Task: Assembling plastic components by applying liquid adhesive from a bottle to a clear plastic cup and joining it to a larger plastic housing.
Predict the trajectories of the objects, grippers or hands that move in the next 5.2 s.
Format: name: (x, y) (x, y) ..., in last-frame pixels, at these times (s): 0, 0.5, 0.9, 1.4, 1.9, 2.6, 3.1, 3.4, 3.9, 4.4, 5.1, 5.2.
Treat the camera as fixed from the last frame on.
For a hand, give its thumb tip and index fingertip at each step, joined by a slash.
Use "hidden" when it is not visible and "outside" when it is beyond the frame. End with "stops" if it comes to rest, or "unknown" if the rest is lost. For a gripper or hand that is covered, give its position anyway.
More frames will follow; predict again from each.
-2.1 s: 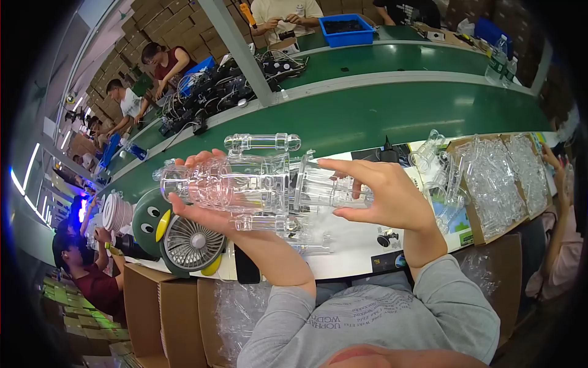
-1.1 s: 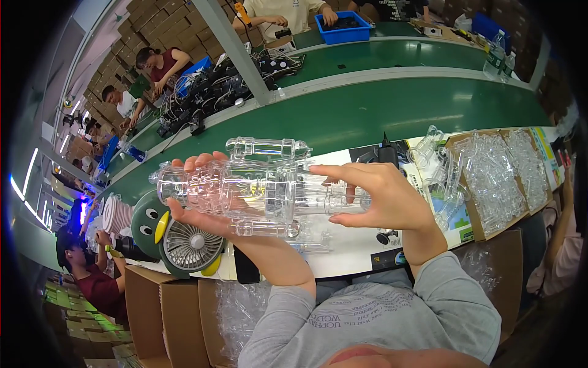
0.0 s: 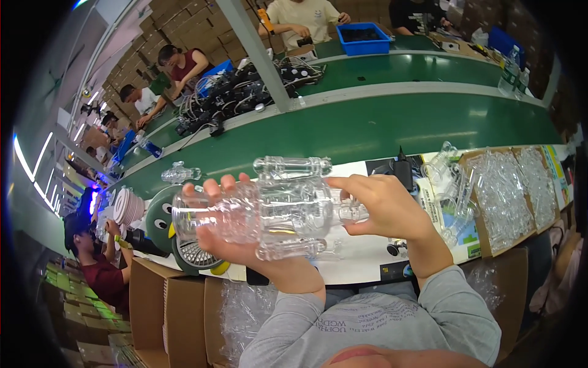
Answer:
clear plastic housing with side tubes: (255, 211) (255, 279) (259, 282) (268, 286) (270, 292) (270, 300) (255, 200) (285, 130) (331, 133) stops
clear plastic cup with round rim: (344, 208) (327, 246) (331, 249) (340, 247) (342, 250) (339, 258) (297, 204) (329, 123) (363, 125) (372, 136) stops
left hand: (200, 230)/(188, 184) (225, 357)/(181, 314) (235, 361)/(188, 319) (238, 361)/(192, 318) outside/(198, 333) outside/(201, 345) (195, 246)/(167, 203) (187, 302)/(170, 294) (187, 288)/(174, 288) (173, 290)/(165, 288) (192, 258)/(187, 255) (203, 249)/(205, 241)
right hand: (351, 223)/(330, 182) (331, 249)/(317, 230) (329, 249)/(320, 233) (338, 252)/(335, 236) (332, 252)/(332, 234) (339, 252)/(324, 243) (340, 186)/(336, 160) (370, 121)/(364, 108) (382, 132)/(377, 118) (384, 127)/(374, 107) (435, 166)/(435, 156) (432, 158)/(433, 149)

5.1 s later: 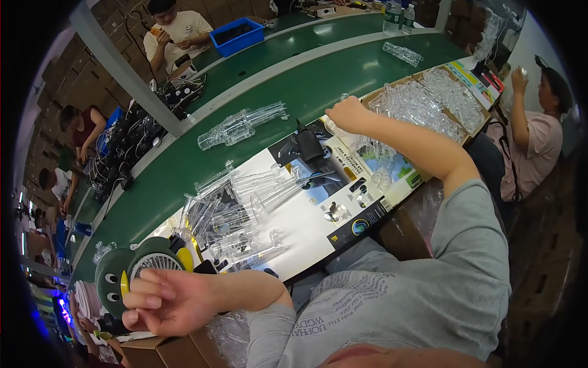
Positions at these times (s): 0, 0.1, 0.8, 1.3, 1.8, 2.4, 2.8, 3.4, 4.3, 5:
clear plastic cup with round rim: (338, 120) (330, 120) (233, 155) (196, 169) (172, 173) (179, 163) (178, 174) (182, 180) (181, 185) (184, 185)
black glue bottle with nozzle: (309, 144) (309, 144) (309, 144) (311, 147) (269, 109) (304, 101) (305, 127) (299, 130) (299, 126) (306, 125)
left hand: (140, 315)/(134, 313) (142, 301)/(138, 292) (249, 177)/(218, 140) (224, 184)/(180, 155) (212, 172)/(167, 157) (208, 159)/(174, 152) (213, 160)/(170, 158) (217, 165)/(172, 161) (217, 166)/(170, 168) (213, 169)/(173, 168)
right hand: (338, 123)/(335, 114) (332, 117)/(329, 108) (279, 124)/(270, 121) (314, 141)/(300, 146) (276, 132)/(256, 100) (298, 99)/(289, 77) (298, 134)/(293, 95) (294, 137)/(285, 99) (296, 128)/(288, 96) (302, 128)/(297, 94)

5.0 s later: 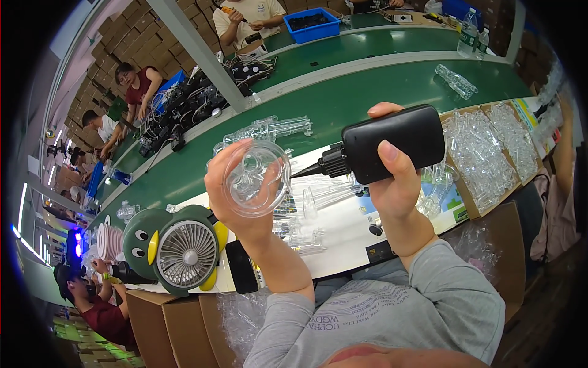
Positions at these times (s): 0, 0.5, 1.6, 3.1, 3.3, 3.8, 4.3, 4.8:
left hand: (280, 160)/(240, 151) (280, 165)/(244, 150) (290, 170)/(232, 157) (285, 170)/(243, 149) (288, 168)/(247, 144) (288, 183)/(237, 150) (267, 183)/(228, 149) (258, 196)/(235, 156)
right hand: (383, 146)/(382, 108) (385, 143)/(384, 106) (384, 139)/(381, 102) (382, 139)/(375, 103) (383, 139)/(376, 103) (383, 140)/(376, 104) (386, 140)/(380, 103) (376, 140)/(363, 108)

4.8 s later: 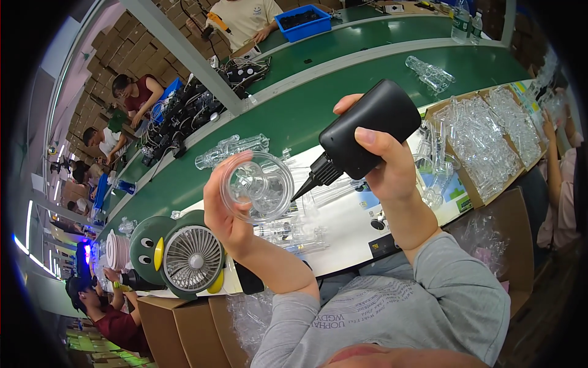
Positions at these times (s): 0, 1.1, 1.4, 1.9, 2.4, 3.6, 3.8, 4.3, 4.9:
clear plastic cup with round rim: (257, 187) (263, 199) (269, 200) (269, 196) (216, 166) (226, 169) (230, 164) (302, 137) (375, 74)
black glue bottle with nozzle: (367, 132) (371, 124) (375, 122) (380, 119) (380, 100) (380, 136) (377, 140) stops
left hand: (250, 199)/(227, 161) (257, 207)/(241, 171) (260, 208)/(248, 171) (269, 206)/(258, 169) (211, 176)/(190, 158) (229, 178)/(201, 161) (236, 170)/(208, 152) (300, 148)/(271, 136) (263, 144)/(242, 128)
right hand: (361, 135)/(348, 103) (366, 122)/(348, 101) (372, 119)/(352, 97) (377, 114)/(363, 90) (373, 95)/(369, 74) (382, 136)/(366, 132) (383, 138)/(367, 134) (348, 179)/(321, 120) (365, 87)/(362, 69)

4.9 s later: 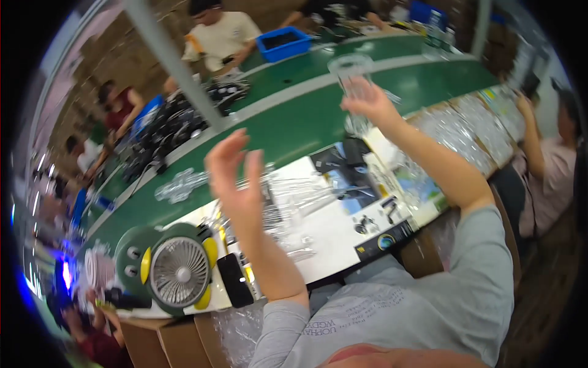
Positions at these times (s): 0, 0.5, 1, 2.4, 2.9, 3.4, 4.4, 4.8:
clear plastic cup with round rim: (355, 90) (384, 89) (379, 79) (294, 178) (331, 200) (327, 209) (329, 211) (325, 182)
clear plastic housing with side tubes: (386, 97) (386, 97) (361, 77) (244, 144) (208, 192) (209, 195) stops
left hand: (257, 152)/(237, 137) (205, 184)/(188, 169) (217, 172)/(204, 153) (185, 170)/(207, 150) (161, 205)/(173, 183) (155, 209)/(168, 187) (157, 210)/(169, 189) (156, 214)/(168, 191)
right hand: (346, 102)/(343, 86) (373, 86)/(374, 88) (364, 73)/(364, 77) (307, 193)/(279, 174) (353, 203)/(324, 182) (349, 207)/(322, 190) (351, 207)/(323, 191) (343, 205)/(322, 167)

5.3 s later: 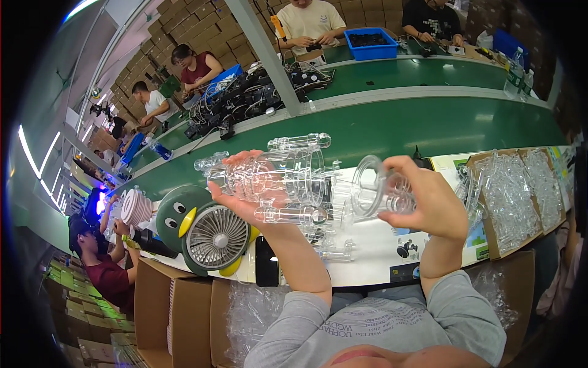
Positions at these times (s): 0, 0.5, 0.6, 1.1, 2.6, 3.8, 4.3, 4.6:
clear plastic cup with round rim: (382, 190) (360, 200) (367, 198) (402, 194) (366, 213) (363, 219) (349, 216) (352, 233)
clear plastic housing with side tubes: (270, 178) (258, 198) (251, 188) (301, 152) (285, 195) (275, 207) (266, 219) (265, 254)
left hand: (210, 183)/(227, 162) (195, 207)/(199, 191) (228, 170)/(221, 157) (301, 119)/(322, 95) (206, 200)/(220, 161) (197, 217)/(209, 172) (186, 253)/(191, 196) (204, 317)/(170, 252)
right hand: (388, 214)/(390, 163) (379, 225)/(376, 179) (380, 219)/(383, 177) (400, 225)/(420, 182) (378, 236)/(371, 190) (370, 239)/(362, 192) (353, 232)/(343, 192) (354, 239)/(341, 210)

